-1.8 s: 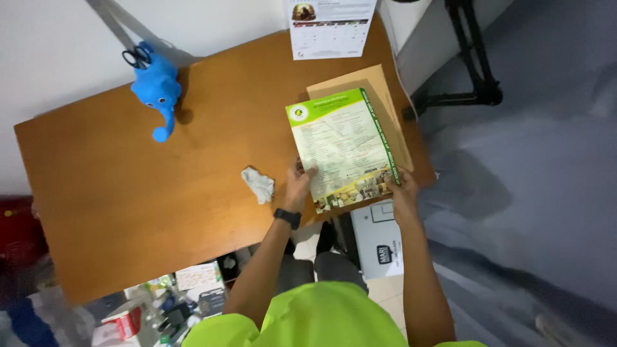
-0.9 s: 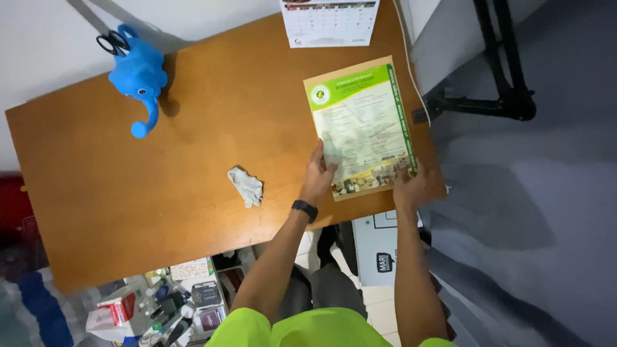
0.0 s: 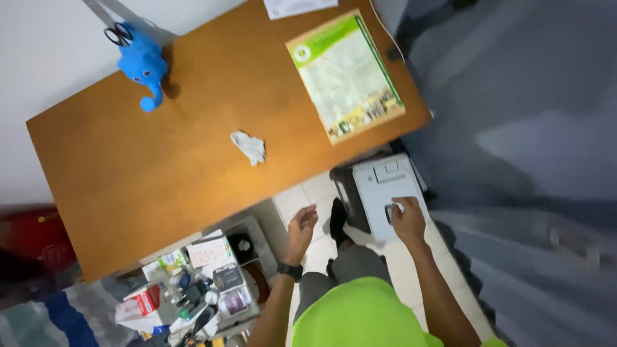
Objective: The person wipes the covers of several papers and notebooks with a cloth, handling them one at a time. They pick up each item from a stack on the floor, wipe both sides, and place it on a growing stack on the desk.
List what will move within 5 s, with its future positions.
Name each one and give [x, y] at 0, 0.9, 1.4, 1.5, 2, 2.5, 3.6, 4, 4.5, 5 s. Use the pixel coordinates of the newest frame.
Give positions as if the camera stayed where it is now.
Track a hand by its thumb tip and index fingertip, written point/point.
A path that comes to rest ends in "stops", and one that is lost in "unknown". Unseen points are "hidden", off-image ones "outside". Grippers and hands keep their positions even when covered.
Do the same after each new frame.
white MARI Institute booklet: [389, 195] [389, 195] [386, 198] [386, 198] [388, 199] [389, 199] [390, 211] [389, 224] [362, 267] [256, 277]
left hand: [317, 215]/[315, 207] [367, 257]/[363, 251] [382, 228]/[367, 221] [379, 229]/[364, 220] [377, 226]/[366, 225] [375, 226]/[368, 226] [370, 234]/[366, 235] [371, 249]/[365, 249] [345, 298]/[340, 294] [234, 295]/[235, 294]
right hand: [394, 205]/[393, 200] [416, 239]/[421, 236] [411, 226]/[422, 229] [411, 226]/[422, 230] [408, 230]/[416, 235] [406, 224]/[420, 216] [410, 232]/[418, 232] [416, 249]/[420, 242] [407, 277]/[401, 262] [312, 274]/[311, 256]

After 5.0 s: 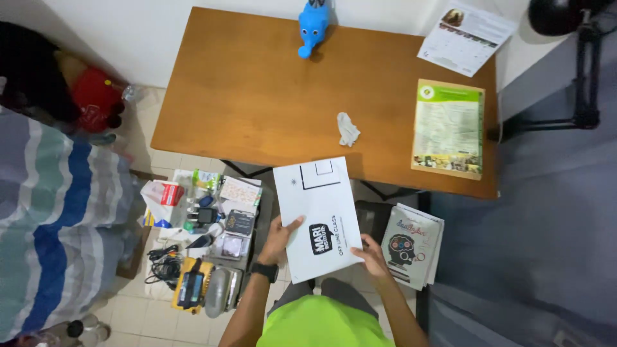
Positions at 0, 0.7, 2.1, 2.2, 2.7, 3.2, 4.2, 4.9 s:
white MARI Institute booklet: [317, 219] [296, 142] [319, 89] [317, 85] [318, 86] [316, 85] [304, 73] [297, 62]
small grey cloth: [347, 129] [343, 125] [353, 59] [331, 64] [287, 106] [291, 103] [297, 97] [327, 103]
left hand: [306, 216]/[302, 217] [288, 139]/[284, 145] [304, 81]/[300, 87] [296, 73]/[297, 86] [273, 78]/[289, 84] [264, 78]/[287, 88] [262, 77]/[273, 83] [294, 70]/[289, 69]
right hand: [348, 250]/[353, 236] [341, 128]/[350, 117] [345, 64]/[349, 37] [327, 67]/[322, 43] [299, 110]/[284, 82] [292, 104]/[276, 78] [307, 88]/[293, 70] [328, 81]/[324, 56]

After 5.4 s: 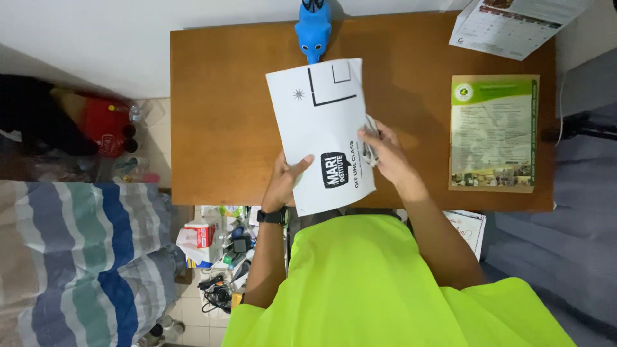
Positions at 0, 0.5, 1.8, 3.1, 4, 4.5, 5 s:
white MARI Institute booklet: [322, 135] [331, 137] [304, 118] [365, 184] [347, 176] [351, 170] [317, 139]
small grey cloth: [370, 143] [380, 145] [312, 166] [347, 149] [357, 157] [402, 117] [387, 156]
left hand: [313, 155]/[305, 140] [314, 151]/[308, 139] [268, 153]/[276, 147] [329, 159]/[320, 159] [349, 167]/[342, 174] [328, 158]/[316, 176] [284, 122]/[283, 142]
right hand: [357, 134]/[360, 123] [364, 134]/[373, 123] [326, 188]/[305, 175] [332, 147]/[342, 148] [356, 163]/[359, 160] [412, 103]/[400, 114] [365, 159]/[371, 154]

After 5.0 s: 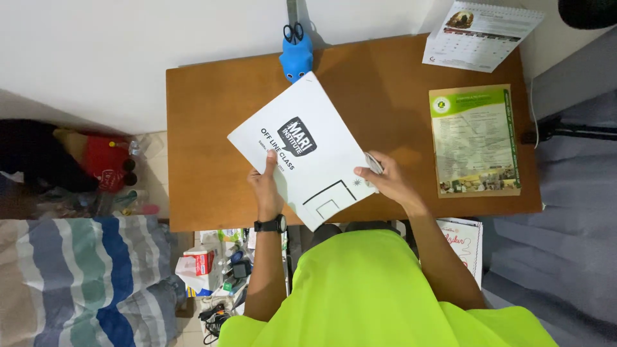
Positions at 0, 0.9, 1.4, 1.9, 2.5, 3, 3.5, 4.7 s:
white MARI Institute booklet: [306, 152] [327, 163] [334, 154] [338, 158] [339, 169] [318, 148] [323, 139] [304, 129]
small grey cloth: [373, 164] [376, 145] [389, 146] [356, 131] [363, 110] [359, 134] [319, 157] [303, 190]
left hand: [273, 139]/[273, 157] [312, 165]/[310, 153] [322, 166]/[317, 154] [325, 174]/[326, 173] [325, 178]/[323, 183] [311, 161]/[306, 169] [307, 161]/[310, 165] [266, 153]/[284, 151]
right hand: [352, 169]/[358, 164] [372, 136]/[371, 134] [369, 146]/[379, 137] [341, 161]/[347, 133] [355, 131]/[357, 108] [355, 145]/[355, 127] [328, 177]/[312, 162] [312, 212]/[297, 203]

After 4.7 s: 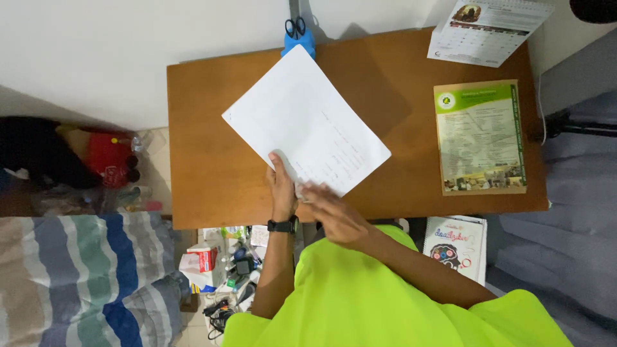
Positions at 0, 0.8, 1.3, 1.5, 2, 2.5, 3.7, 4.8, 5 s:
white MARI Institute booklet: [306, 128] [344, 162] [335, 164] [327, 151] [301, 140] [292, 150] [296, 147] [300, 188] [308, 183]
small grey cloth: [305, 190] [310, 138] [370, 89] [304, 150] [309, 188] [358, 166] [304, 190] [347, 168] [353, 169]
left hand: [268, 152]/[285, 150] [293, 172]/[312, 180] [300, 165]/[311, 178] [280, 160]/[302, 161] [265, 165]/[280, 168] [247, 178]/[262, 179] [255, 175]/[267, 172] [260, 188]/[272, 192] [282, 187]/[291, 193]
right hand: [314, 212]/[299, 203] [318, 164]/[304, 147] [365, 126]/[364, 97] [312, 177]/[298, 162] [314, 214]/[301, 200] [358, 170]/[354, 166] [286, 215]/[270, 202] [345, 161]/[346, 146] [330, 184]/[331, 172]

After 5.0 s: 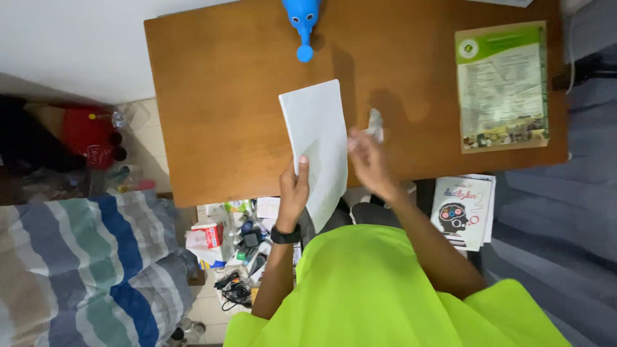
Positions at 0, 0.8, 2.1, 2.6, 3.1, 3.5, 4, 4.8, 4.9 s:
white MARI Institute booklet: [318, 149] [470, 170] [492, 90] [490, 90] [482, 110] stops
left hand: [303, 153]/[312, 160] [460, 152]/[452, 138] [476, 119]/[456, 114] [464, 129]/[456, 111] [470, 161]/[464, 146] [439, 244]/[435, 237] [439, 227]/[425, 219] [439, 223]/[429, 219] [440, 221]/[433, 219]
right hand: [351, 147]/[351, 135] [549, 187]/[545, 171] [521, 113]/[527, 114] [513, 128]/[517, 135] [510, 166]/[507, 165] [486, 253]/[483, 249] [471, 235]/[479, 226] [466, 233]/[472, 224] [466, 233]/[472, 224]

